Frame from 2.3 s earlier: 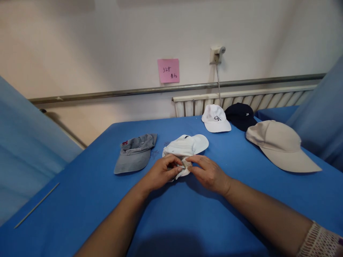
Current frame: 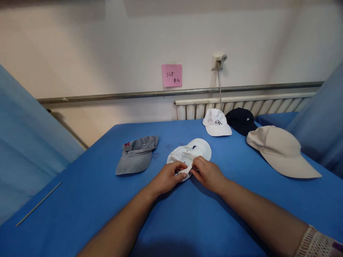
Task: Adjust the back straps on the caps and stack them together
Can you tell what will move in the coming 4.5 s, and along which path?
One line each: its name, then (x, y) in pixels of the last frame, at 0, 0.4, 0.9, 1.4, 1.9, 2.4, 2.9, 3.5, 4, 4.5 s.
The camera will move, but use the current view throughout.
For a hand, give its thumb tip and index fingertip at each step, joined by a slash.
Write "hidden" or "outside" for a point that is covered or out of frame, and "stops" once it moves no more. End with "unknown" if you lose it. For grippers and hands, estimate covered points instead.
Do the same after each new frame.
pale blue baseball cap with dark pony logo: (189, 155) (189, 155) (189, 155) (189, 155) (190, 154) (192, 157) (192, 159) stops
left hand: (187, 175)/(190, 171) (181, 166)/(183, 162) (183, 169)/(187, 166) (186, 171)/(190, 168) (183, 175)/(187, 175) (180, 173)/(186, 168) (177, 176)/(183, 175) (172, 161)/(175, 154) (183, 179)/(187, 174) unknown
right hand: (194, 169)/(194, 169) (197, 172)/(194, 173) (197, 169)/(195, 170) (195, 175)/(193, 171) (199, 172)/(198, 172) (209, 170)/(203, 170) (195, 182)/(195, 182) (194, 181)/(197, 180) (196, 169)/(198, 165) (201, 169)/(204, 171)

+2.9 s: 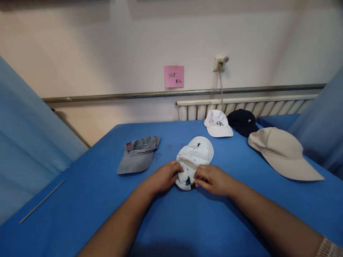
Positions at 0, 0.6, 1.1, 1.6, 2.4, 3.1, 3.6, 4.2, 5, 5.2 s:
pale blue baseball cap with dark pony logo: (193, 159) (193, 160) (193, 161) (194, 162) (190, 162) (185, 167) (184, 167) (185, 169) (185, 166) (185, 166)
left hand: (179, 176)/(184, 175) (173, 161)/(177, 154) (184, 179)/(188, 174) unknown
right hand: (197, 182)/(196, 182) (195, 181)/(198, 180) (198, 170)/(200, 166) (203, 169)/(205, 172) (202, 172)/(208, 174) (195, 186)/(201, 188) (204, 172)/(199, 166) (204, 174)/(202, 175) (203, 170)/(203, 166) (204, 170)/(203, 170)

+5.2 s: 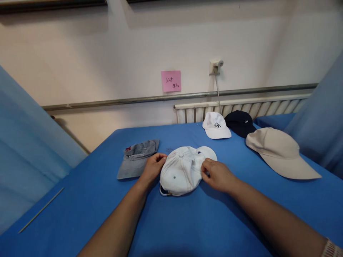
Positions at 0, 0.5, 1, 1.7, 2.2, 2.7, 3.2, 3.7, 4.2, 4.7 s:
pale blue baseball cap with dark pony logo: (184, 169) (186, 172) (185, 168) (181, 175) (180, 175) (188, 188) (186, 192) (185, 195) (197, 151) (191, 163)
left hand: (169, 157)/(168, 159) (171, 159)/(170, 160) (170, 158)/(169, 159) (168, 158)/(167, 158) (170, 158)/(168, 158) (170, 157)/(168, 158) (170, 158)/(168, 158) (168, 158)/(166, 157) (172, 162)/(172, 159) (177, 161)/(181, 159)
right hand: (204, 173)/(203, 173) (201, 178)/(201, 177) (204, 168)/(204, 167) (202, 175)/(203, 177) (197, 165)/(196, 161) (204, 160)/(205, 164) (207, 160)/(212, 166) (210, 160)/(210, 162) (216, 152)/(210, 149) (209, 159)/(206, 160)

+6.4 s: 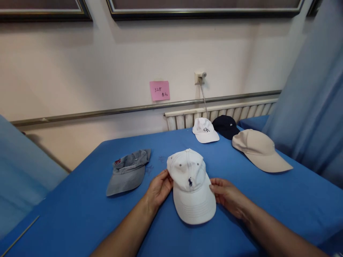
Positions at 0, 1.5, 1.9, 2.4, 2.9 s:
pale blue baseball cap with dark pony logo: (190, 184) (229, 149) (230, 150) (231, 156) (231, 156)
right hand: (209, 185)/(206, 183) (224, 172)/(222, 162) (233, 172)/(224, 164) (208, 180)/(203, 175) (186, 191)/(182, 189)

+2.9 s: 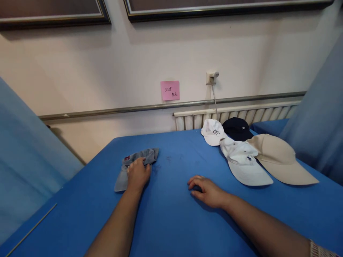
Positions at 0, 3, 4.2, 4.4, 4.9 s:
pale blue baseball cap with dark pony logo: (244, 161) (250, 166) stops
gray denim cap with red patch and white lettering: (136, 166) (177, 167) (178, 169) (179, 169) (175, 167)
left hand: (149, 164)/(146, 159) (182, 179)/(187, 173) (169, 166)/(170, 162) (173, 168)/(172, 163) (180, 182)/(187, 173)
right hand: (194, 194)/(190, 191) (261, 194)/(264, 195) (199, 168)/(197, 165) stops

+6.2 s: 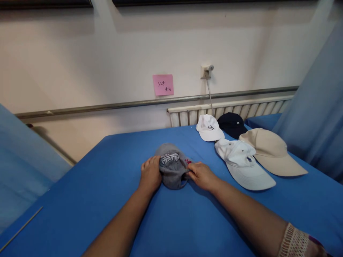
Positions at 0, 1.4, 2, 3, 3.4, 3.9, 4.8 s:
left hand: (157, 168)/(162, 158) (172, 169)/(176, 165) (170, 165)/(172, 170) (182, 176)/(182, 177) (176, 169)/(175, 166) (179, 171)/(179, 173) (181, 175)/(179, 179)
right hand: (187, 173)/(186, 174) (188, 171)/(189, 169) (188, 181)/(187, 177) (190, 169)/(186, 164) (187, 170)/(184, 166) (187, 172)/(184, 168) (185, 177)/(182, 173)

